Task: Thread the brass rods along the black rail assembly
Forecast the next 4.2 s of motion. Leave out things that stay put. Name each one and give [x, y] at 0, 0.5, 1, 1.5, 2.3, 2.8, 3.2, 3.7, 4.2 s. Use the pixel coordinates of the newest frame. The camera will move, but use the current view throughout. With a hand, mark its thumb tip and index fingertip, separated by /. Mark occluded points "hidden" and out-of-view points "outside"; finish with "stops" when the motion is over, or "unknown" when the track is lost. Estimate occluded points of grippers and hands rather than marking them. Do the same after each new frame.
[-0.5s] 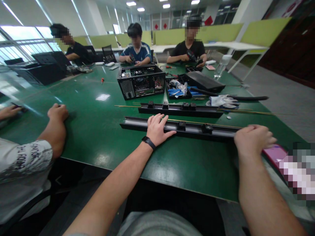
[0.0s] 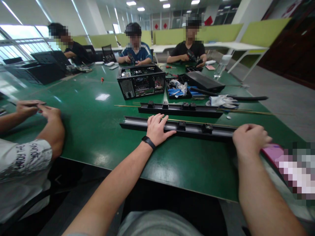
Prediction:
thin brass rod: [204, 124] [191, 122] [185, 121] [182, 121] [190, 122] [198, 123] [198, 122] stops
right hand: [245, 127]/[244, 126] [223, 123]/[220, 124] [219, 125]/[217, 125] [216, 125]/[214, 126] [227, 124]/[225, 127] [239, 125]/[234, 127] [238, 125]/[233, 126] [234, 124]/[233, 127] [234, 124]/[232, 127]

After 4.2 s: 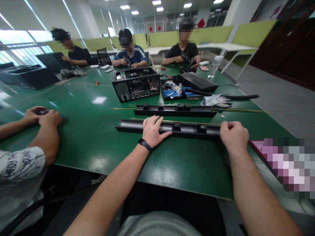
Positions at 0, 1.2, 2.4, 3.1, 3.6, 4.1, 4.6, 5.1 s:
thin brass rod: [189, 123] [189, 122] [189, 122] [189, 123] [187, 122] [180, 122] [191, 123] [187, 122]
right hand: [225, 123]/[224, 126] [226, 123]/[224, 126] [225, 124]/[224, 127] [224, 123]/[222, 127] [221, 122]/[219, 126] [212, 123]/[212, 127] [231, 124]/[230, 127] [225, 124]/[221, 127]

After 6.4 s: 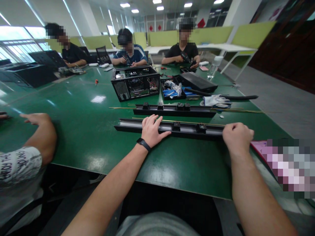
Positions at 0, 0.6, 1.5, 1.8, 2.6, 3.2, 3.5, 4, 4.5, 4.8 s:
thin brass rod: [192, 123] [184, 122] [181, 122] [189, 122] [184, 121] [180, 121] [186, 122] [191, 122] [180, 121] [182, 122]
right hand: [231, 125]/[229, 127] [219, 123]/[217, 128] [214, 123]/[214, 128] [227, 124]/[224, 127] [219, 123]/[216, 127] [214, 123]/[214, 127] [224, 124]/[221, 127] [231, 125]/[231, 127] [215, 123]/[214, 128] [217, 124]/[216, 127]

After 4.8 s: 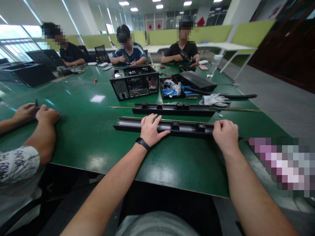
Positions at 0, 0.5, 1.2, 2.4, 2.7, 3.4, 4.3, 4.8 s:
thin brass rod: [181, 121] [194, 122] [193, 122] [176, 120] [176, 121] [177, 121] [179, 120] [188, 122]
right hand: [217, 122]/[215, 126] [237, 125]/[233, 126] [234, 123]/[231, 125] [210, 122]/[209, 125] [210, 122]/[210, 125] [210, 122]/[210, 125] [213, 121]/[213, 126] [227, 123]/[223, 126]

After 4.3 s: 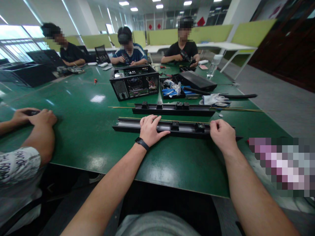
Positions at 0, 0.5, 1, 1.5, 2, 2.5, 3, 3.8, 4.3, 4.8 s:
thin brass rod: [178, 121] [188, 122] [190, 122] [181, 121] [176, 121] [174, 121] [174, 121] [182, 121] stops
right hand: [212, 121]/[212, 127] [226, 123]/[222, 126] [228, 123]/[224, 126] [216, 122]/[215, 128] [209, 123]/[209, 127] [206, 123]/[205, 126] [206, 123]/[205, 125] [217, 123]/[217, 126] stops

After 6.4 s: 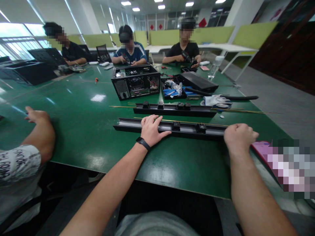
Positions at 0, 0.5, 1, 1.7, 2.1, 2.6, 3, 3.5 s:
thin brass rod: [194, 123] [196, 123] [179, 121] [174, 120] [174, 120] [173, 120] [172, 120] [181, 122]
right hand: [235, 126]/[233, 127] [237, 127]/[237, 127] [212, 124]/[211, 126] [207, 124]/[206, 126] [207, 124]/[205, 126] [207, 124]/[204, 124] [206, 124]/[204, 124] [216, 124]/[214, 126]

